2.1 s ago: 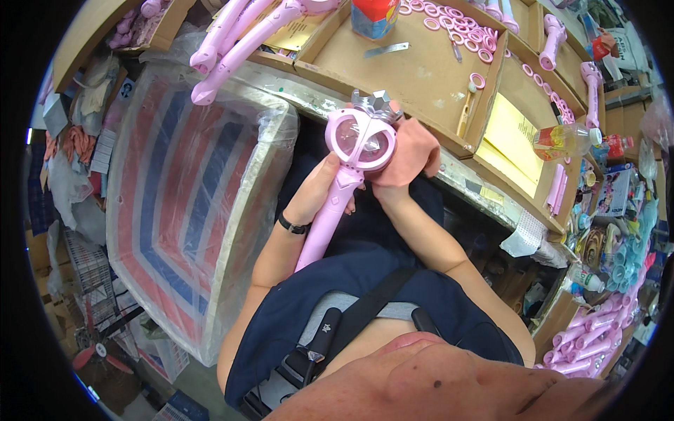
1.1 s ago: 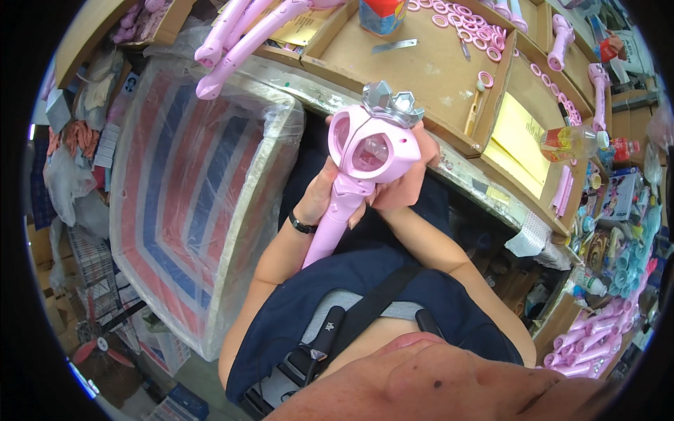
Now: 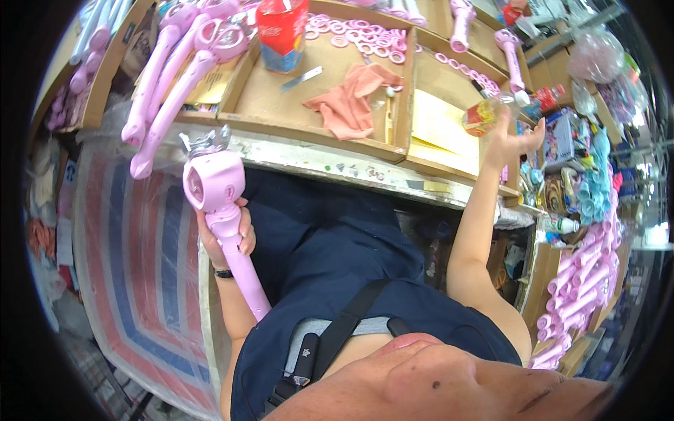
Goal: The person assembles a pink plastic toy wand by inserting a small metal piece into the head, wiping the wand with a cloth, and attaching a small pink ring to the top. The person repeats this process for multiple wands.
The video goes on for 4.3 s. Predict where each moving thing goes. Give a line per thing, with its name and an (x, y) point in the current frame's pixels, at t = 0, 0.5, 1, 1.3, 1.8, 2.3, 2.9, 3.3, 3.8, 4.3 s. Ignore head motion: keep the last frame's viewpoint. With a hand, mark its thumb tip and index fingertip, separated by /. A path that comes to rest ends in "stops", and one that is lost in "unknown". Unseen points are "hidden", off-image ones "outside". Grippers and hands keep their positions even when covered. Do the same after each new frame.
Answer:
pink toy wand with silver crown: (226, 232) (222, 238) (199, 232) (207, 210) (214, 209) stops
clear bottle with yellow label and white cap: (489, 115) (444, 84) stops
left hand: (195, 206)/(242, 199) (187, 213)/(232, 202) (147, 236)/(175, 188) (157, 264)/(152, 202) (170, 255)/(166, 204) (174, 253)/(167, 205) (168, 261)/(165, 210) stops
right hand: (508, 110)/(544, 121) (428, 83)/(457, 74) (443, 115)/(452, 104) (448, 115)/(449, 101) (452, 114)/(452, 100) (453, 112)/(452, 103) (452, 113)/(450, 103) (448, 112)/(451, 102) (450, 111)/(448, 100) (452, 110)/(452, 104)

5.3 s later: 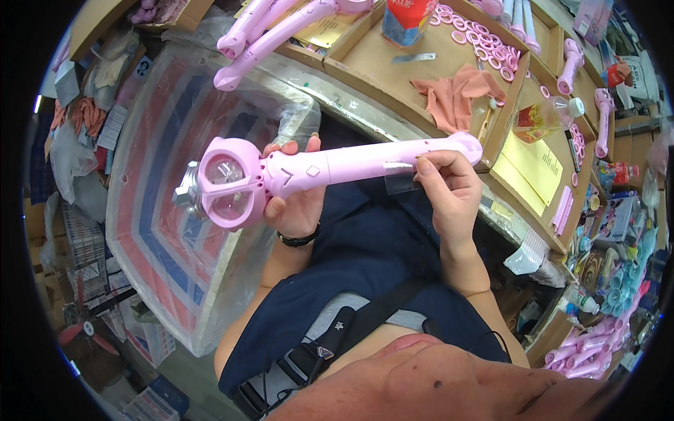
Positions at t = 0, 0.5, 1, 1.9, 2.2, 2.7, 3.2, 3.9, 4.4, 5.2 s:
pink toy wand with silver crown: (319, 169) (316, 173) (317, 176) (314, 180) (302, 110) (320, 68) (317, 85) (319, 92) (353, 107) (360, 131)
clear sticker with black text: (400, 178) (394, 168) (393, 166) (392, 168) (382, 154) (360, 135) hidden hidden hidden hidden
left hand: (278, 207)/(273, 145) (277, 221)/(263, 158) (284, 224)/(263, 156) (289, 228)/(265, 163) (238, 121)/(282, 76) (328, 83)/(384, 77) (330, 98)/(338, 87) (341, 109)/(340, 92) (371, 127)/(367, 108) (295, 90)/(337, 66)
right hand: (422, 164)/(422, 156) (415, 160)/(416, 153) (414, 160)/(415, 154) (413, 161)/(455, 129) (410, 200)/(407, 163) (368, 200)/(372, 169) (362, 207)/(388, 156) (409, 184)/(375, 170) (373, 208)/(381, 187) (390, 238)/(382, 224)

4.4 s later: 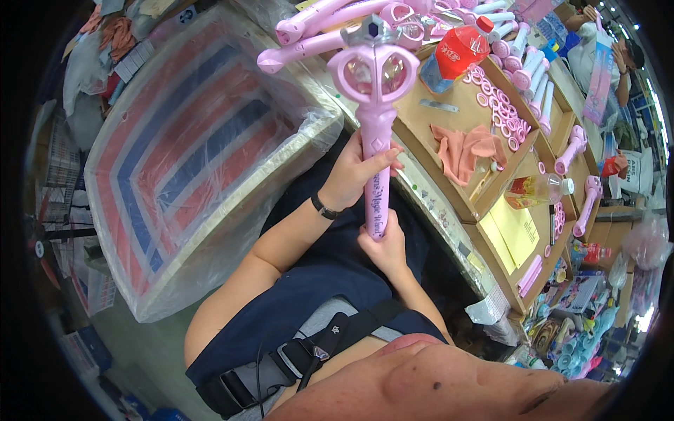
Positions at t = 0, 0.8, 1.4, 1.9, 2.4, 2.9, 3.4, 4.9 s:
pink toy wand with silver crown: (376, 132) (379, 155) (389, 160) (365, 160) (334, 144) (342, 153) (344, 157) (345, 167)
clear sticker with black text: hidden hidden hidden hidden (332, 206) (327, 211) (320, 214) (326, 218)
left hand: (391, 154)/(390, 137) (343, 97)/(379, 90) (380, 113)/(359, 81) (314, 118)/(381, 119) (297, 95)/(345, 94) (335, 108)/(350, 102) (360, 127)/(356, 105) (370, 151)/(361, 111)
right hand: (362, 229)/(374, 211) (372, 260)/(367, 245) (386, 267)/(378, 254) (369, 265)/(354, 255) (490, 128)/(499, 133) (431, 179)/(435, 166) (419, 172)/(422, 160) (423, 183)/(433, 175)

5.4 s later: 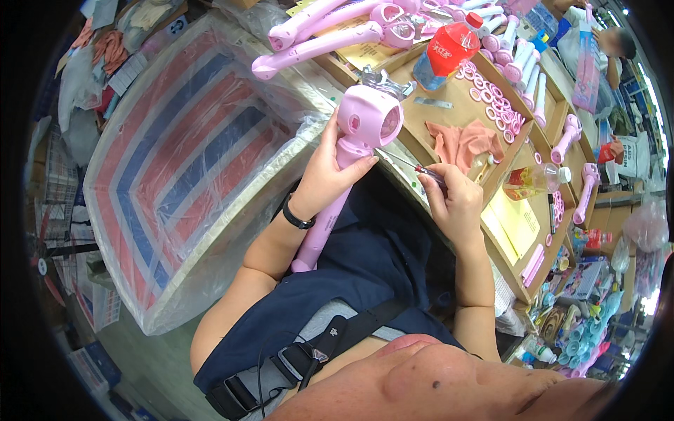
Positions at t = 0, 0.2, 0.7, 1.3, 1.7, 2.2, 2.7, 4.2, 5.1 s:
pink toy wand with silver crown: (345, 172) (346, 172) (343, 169) (322, 163) (333, 159) (311, 142) (335, 145) (338, 157) (344, 161)
clear sticker with black text: hidden hidden hidden (318, 221) (329, 222) (335, 206) (346, 205) (339, 222) hidden
small screwdriver with purple handle: (417, 168) (417, 171) (419, 176) (421, 143) (401, 86) hidden hidden (430, 182) (422, 168)
left hand: (372, 159)/(350, 110) (373, 163)/(340, 106) (368, 159)/(341, 109) (330, 172)/(336, 152) (344, 174)/(348, 146) (249, 118)/(320, 86) (348, 154)/(353, 144) (344, 142)/(354, 140) (368, 163)/(343, 120)
right hand: (424, 177)/(432, 174) (420, 175)/(426, 181) (429, 182)/(425, 182) (415, 172)/(416, 149) (386, 119)/(388, 89) (332, 242)/(334, 216) (333, 242)/(334, 215) (432, 200)/(436, 181) (428, 173)/(435, 161)

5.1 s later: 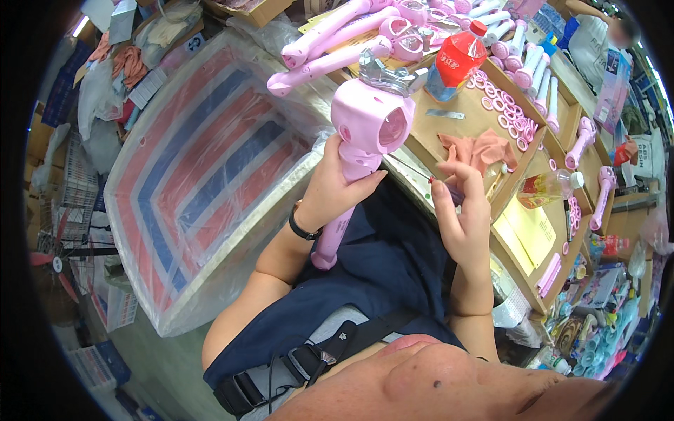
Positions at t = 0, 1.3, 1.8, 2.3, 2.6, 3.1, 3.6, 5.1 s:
pink toy wand with silver crown: (356, 174) (358, 183) (357, 182) (356, 184) (357, 184) (343, 166) (367, 156) (343, 167)
clear sticker with black text: hidden hidden hidden hidden hidden (342, 222) (374, 216) (331, 228)
small screwdriver with purple handle: (430, 179) (429, 185) (426, 185) (417, 184) (418, 185) (437, 191) (402, 241) (493, 138)
left hand: (379, 175)/(355, 134) (383, 184)/(354, 128) (380, 184)/(342, 125) (380, 188)/(341, 128) (380, 188)/(339, 129) (353, 153)/(347, 132) (381, 167)/(379, 143) (327, 130)/(359, 128)
right hand: (435, 183)/(443, 171) (430, 189)/(435, 186) (424, 189)/(431, 181) (425, 189)/(427, 186) (421, 190)/(430, 187) (430, 205)/(433, 205) (360, 246)/(386, 234) (491, 154)/(511, 147)

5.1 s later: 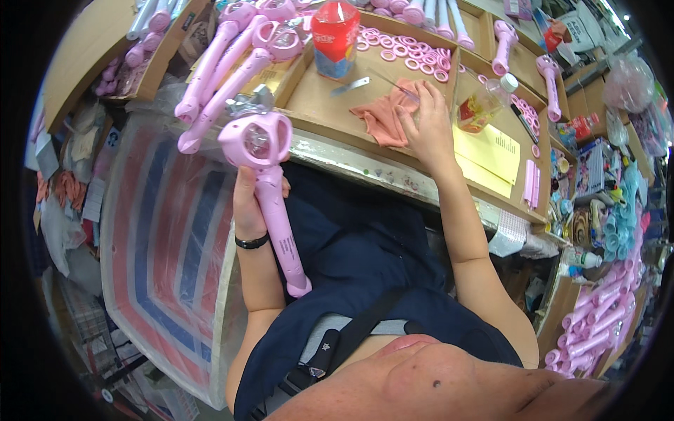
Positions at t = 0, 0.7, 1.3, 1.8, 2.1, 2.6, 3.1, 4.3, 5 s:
pink toy wand with silver crown: (269, 189) (330, 171) (323, 183) (319, 185) (315, 187) (317, 192) (300, 180) (338, 164) (335, 172)
clear sticker with black text: (286, 248) (347, 232) (352, 244) (351, 244) (351, 240) (353, 229) (340, 230) hidden hidden
small dark sandpaper piece: hidden (442, 182) (350, 184) (348, 175) (349, 174) (349, 175) hidden hidden hidden
left hand: (237, 166)/(267, 146) (295, 145)/(322, 126) (271, 175)/(305, 130) (267, 178)/(295, 127) (268, 187)/(297, 131) (270, 199)/(278, 146) (250, 174)/(299, 141) (331, 161)/(325, 132) (277, 163)/(318, 118)
right hand: (405, 103)/(423, 85) (433, 194)/(437, 186) (353, 193)/(357, 183) (354, 186)/(360, 177) (363, 184)/(368, 178) (357, 188)/(363, 181) (447, 191)/(449, 187) (358, 254)/(351, 229) (366, 261)/(356, 235)

